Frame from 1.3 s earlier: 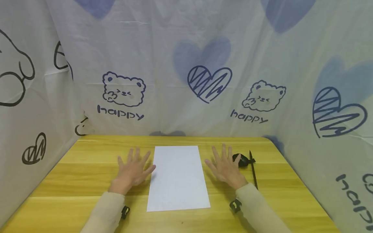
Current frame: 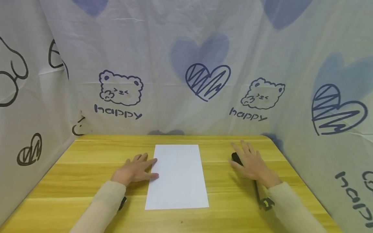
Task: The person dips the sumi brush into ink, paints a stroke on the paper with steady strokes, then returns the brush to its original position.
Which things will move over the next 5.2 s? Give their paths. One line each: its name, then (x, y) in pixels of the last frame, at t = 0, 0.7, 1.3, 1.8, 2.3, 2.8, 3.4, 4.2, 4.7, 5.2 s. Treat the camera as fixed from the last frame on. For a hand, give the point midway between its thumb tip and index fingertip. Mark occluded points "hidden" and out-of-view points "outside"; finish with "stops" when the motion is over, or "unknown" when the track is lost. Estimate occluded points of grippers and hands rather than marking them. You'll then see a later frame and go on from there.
black sumi brush: (255, 179) (255, 177) (255, 178) (250, 177) (246, 176) (245, 174) (241, 159) (239, 144) (242, 138) (245, 136)
right hand: (227, 150) (241, 166) (247, 169) (244, 171) (240, 171) (239, 170) (238, 157) (234, 144) (235, 139) (237, 137)

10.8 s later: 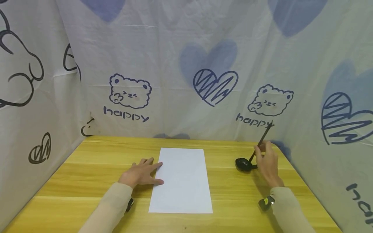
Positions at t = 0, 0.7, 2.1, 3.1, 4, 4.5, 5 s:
black sumi brush: (260, 143) (258, 143) (227, 136) (213, 137) (202, 138) (197, 140) (190, 142)
right hand: (252, 144) (251, 144) (221, 136) (207, 137) (197, 139) (192, 141) (186, 143)

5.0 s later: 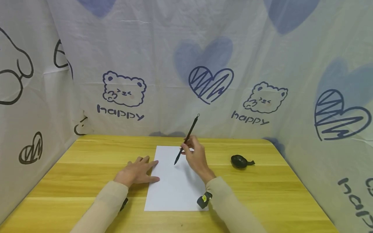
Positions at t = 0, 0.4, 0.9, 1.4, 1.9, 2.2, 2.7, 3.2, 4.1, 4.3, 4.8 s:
black sumi brush: (186, 140) (183, 141) (180, 143) (178, 144) stops
right hand: (182, 141) (178, 142) (175, 143) (173, 144) (172, 146) (172, 148) (172, 147) (171, 148) (172, 148) stops

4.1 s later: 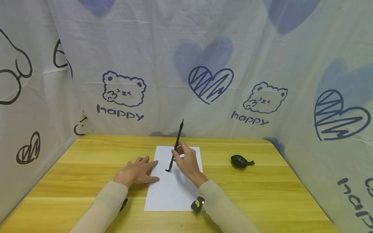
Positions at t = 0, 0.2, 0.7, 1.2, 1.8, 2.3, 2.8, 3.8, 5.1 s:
black sumi brush: (176, 146) (177, 146) (178, 146) (179, 146) (182, 145) (183, 144) (184, 144) (186, 144) (188, 144)
right hand: (172, 148) (173, 148) (174, 147) (176, 146) (178, 145) (179, 145) (180, 146) (182, 145) (185, 144)

